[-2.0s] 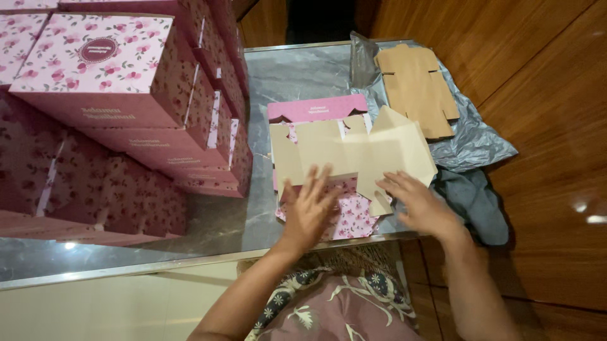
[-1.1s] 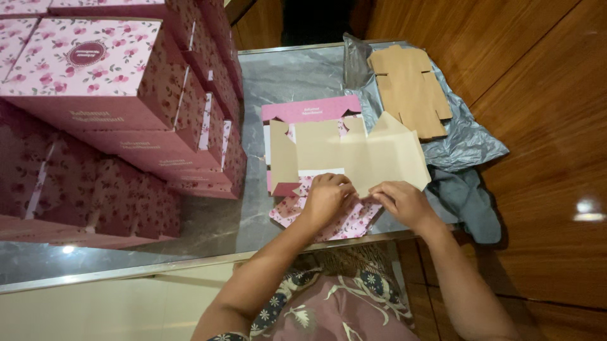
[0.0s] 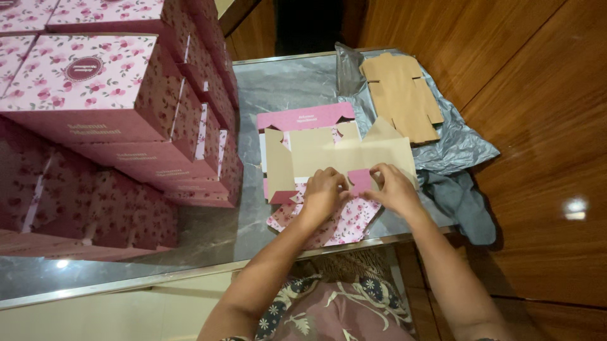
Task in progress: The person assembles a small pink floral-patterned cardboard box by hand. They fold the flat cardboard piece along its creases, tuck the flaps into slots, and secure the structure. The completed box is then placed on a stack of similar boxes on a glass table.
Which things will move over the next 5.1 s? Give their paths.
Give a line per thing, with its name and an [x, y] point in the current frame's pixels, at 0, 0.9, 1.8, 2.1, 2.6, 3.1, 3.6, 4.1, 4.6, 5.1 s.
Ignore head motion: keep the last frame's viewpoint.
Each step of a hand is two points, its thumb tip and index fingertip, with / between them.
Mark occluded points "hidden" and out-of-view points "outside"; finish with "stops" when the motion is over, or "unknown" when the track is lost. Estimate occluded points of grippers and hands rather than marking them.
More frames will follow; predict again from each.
pink floral cardboard box: [341, 163] [341, 182] [312, 162] [316, 168] [320, 171] [321, 169] [320, 168] [317, 168] [318, 167] [320, 174]
left hand: [351, 198]/[344, 189] [329, 227]/[336, 226] [337, 219]/[321, 187] [335, 245]/[326, 194] [326, 210]/[328, 195] [339, 210]/[328, 177] [340, 210]/[329, 177] [336, 211]/[322, 174] [339, 208]/[320, 172] [344, 220]/[325, 181]
right hand: [363, 193]/[373, 173] [402, 175]/[415, 144] [365, 223]/[364, 204] [376, 202]/[380, 178] [370, 182]/[384, 160] [376, 179]/[386, 156] [366, 177]/[376, 156] [330, 197]/[332, 167] [326, 188]/[329, 160] [346, 194]/[348, 174]

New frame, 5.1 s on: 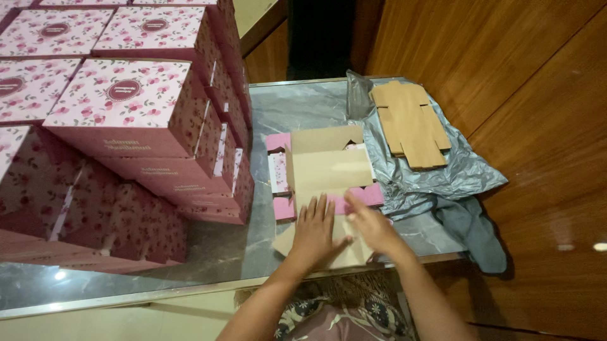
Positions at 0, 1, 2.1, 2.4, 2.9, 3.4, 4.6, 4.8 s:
pink floral cardboard box: [328, 191] [334, 210] [336, 210] [335, 211] [338, 212] [349, 204] [349, 181] [349, 176]
left hand: [352, 238]/[333, 199] [353, 251]/[336, 205] [357, 247]/[339, 207] [354, 241]/[338, 211] [349, 253]/[359, 224] [320, 193]/[334, 167] [295, 205]/[291, 178] [326, 213]/[336, 198]
right hand: [353, 212]/[355, 193] [385, 185]/[374, 175] [331, 198]/[333, 174] [328, 204]/[327, 179] [392, 154]/[393, 141] [431, 206]/[425, 199] [388, 254]/[379, 237] [380, 246]/[374, 226]

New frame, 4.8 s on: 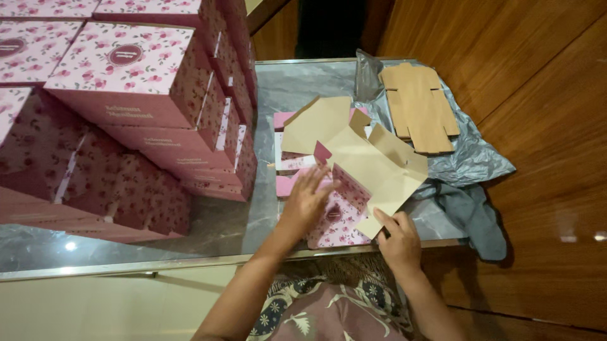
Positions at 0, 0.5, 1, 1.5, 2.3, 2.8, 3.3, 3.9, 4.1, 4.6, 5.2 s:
pink floral cardboard box: [354, 159] [345, 161] [339, 167] [336, 166] [335, 166] [340, 166] [341, 165] [339, 170] [339, 172] [336, 170] [330, 166]
left hand: [329, 196]/[339, 180] [305, 201]/[302, 186] [289, 216]/[285, 205] [308, 225]/[299, 202] [353, 257]/[333, 212] [352, 259]/[331, 212] [333, 223]/[311, 185] [317, 223]/[299, 194] [315, 228]/[285, 190] [323, 217]/[321, 192] [318, 184]/[312, 170]
right hand: [381, 231]/[376, 210] [335, 227]/[335, 215] [346, 221]/[341, 205] [323, 238]/[318, 216] [335, 252]/[334, 220] [342, 253]/[345, 201] [398, 225]/[412, 199] [384, 229]/[382, 215] [384, 231]/[386, 221] [386, 209]/[397, 185] [361, 218]/[362, 213]

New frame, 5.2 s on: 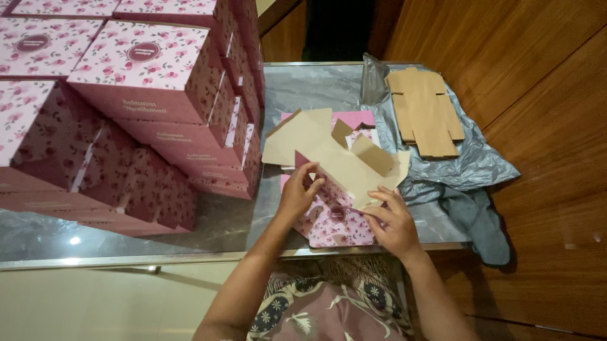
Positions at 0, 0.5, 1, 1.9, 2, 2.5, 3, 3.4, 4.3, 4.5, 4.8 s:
pink floral cardboard box: [337, 163] [339, 164] [339, 166] [339, 169] [339, 169] [339, 169] [337, 166] [342, 178] [331, 189] [333, 187] [337, 187]
left hand: [324, 181]/[318, 167] [338, 180]/[330, 180] [336, 182]/[328, 185] [336, 190]/[333, 193] [336, 191]/[336, 194] [337, 190]/[335, 192] [340, 201]/[338, 188] [343, 208]/[343, 203] [340, 186]/[348, 199] [345, 187]/[352, 201] [353, 184]/[361, 200]
right hand: [366, 215]/[367, 210] [368, 208]/[374, 208] [369, 206]/[376, 207] [374, 203]/[379, 200] [374, 202]/[381, 199] [374, 201]/[380, 201] [365, 209]/[372, 203] [400, 185]/[429, 164] [379, 219]/[374, 215] [378, 218]/[374, 214] [382, 218]/[379, 211]

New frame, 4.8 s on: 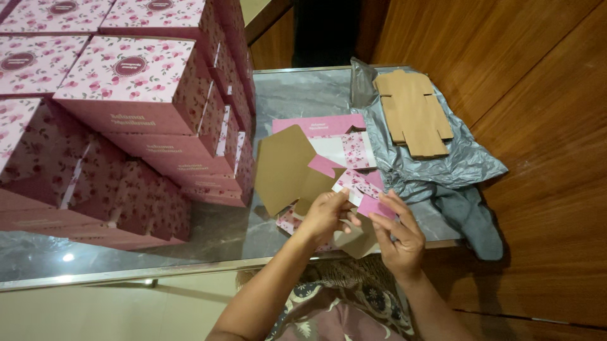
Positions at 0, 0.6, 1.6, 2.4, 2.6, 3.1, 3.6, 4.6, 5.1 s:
pink floral cardboard box: [330, 192] [337, 189] [361, 179] [358, 172] [357, 172] [350, 171] [346, 168] [345, 169] [346, 185]
left hand: [346, 189]/[354, 204] [358, 196]/[364, 216] [336, 197]/[334, 189] [337, 201]/[333, 199] [337, 203]/[334, 200] [332, 207]/[333, 203] [330, 206]/[335, 198] [336, 204]/[338, 193] [293, 171]/[330, 164]
right hand: [375, 221]/[371, 214] [378, 224]/[376, 214] [388, 196]/[401, 181] [363, 201]/[366, 198] [359, 200]/[363, 196] [353, 201]/[357, 198] [356, 195]/[353, 191] [352, 200]/[346, 188] [357, 203]/[359, 190]

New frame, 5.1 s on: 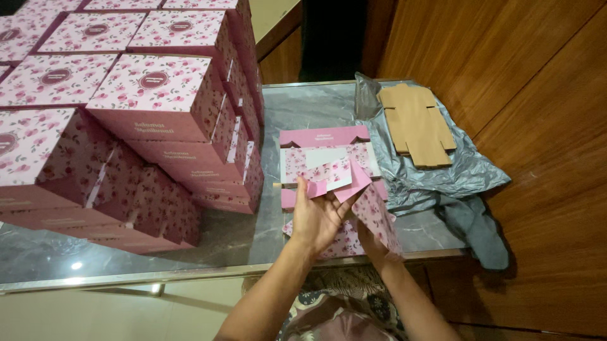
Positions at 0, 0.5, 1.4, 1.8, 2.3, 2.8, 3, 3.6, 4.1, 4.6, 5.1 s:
pink floral cardboard box: [349, 193] [349, 202] [368, 191] [373, 191] [368, 192] [368, 191] [364, 196] [383, 180] [339, 212] [343, 210] [338, 211]
left hand: [298, 179]/[334, 173] [324, 193]/[342, 190] [343, 186]/[345, 205] [358, 202]/[368, 196] [354, 202]/[365, 195] [356, 201]/[366, 199] [348, 205]/[364, 198] [324, 229]/[332, 236] [321, 210]/[288, 177] [318, 213]/[296, 189] [309, 206]/[304, 188]
right hand: [360, 211]/[362, 198] [382, 218]/[365, 204] [393, 196]/[393, 186] [385, 207]/[387, 195] [376, 209]/[379, 196] [375, 208]/[377, 192] [371, 208]/[373, 193] [382, 219]/[386, 195] [377, 221]/[380, 189] [402, 207]/[394, 193] [380, 209]/[377, 198]

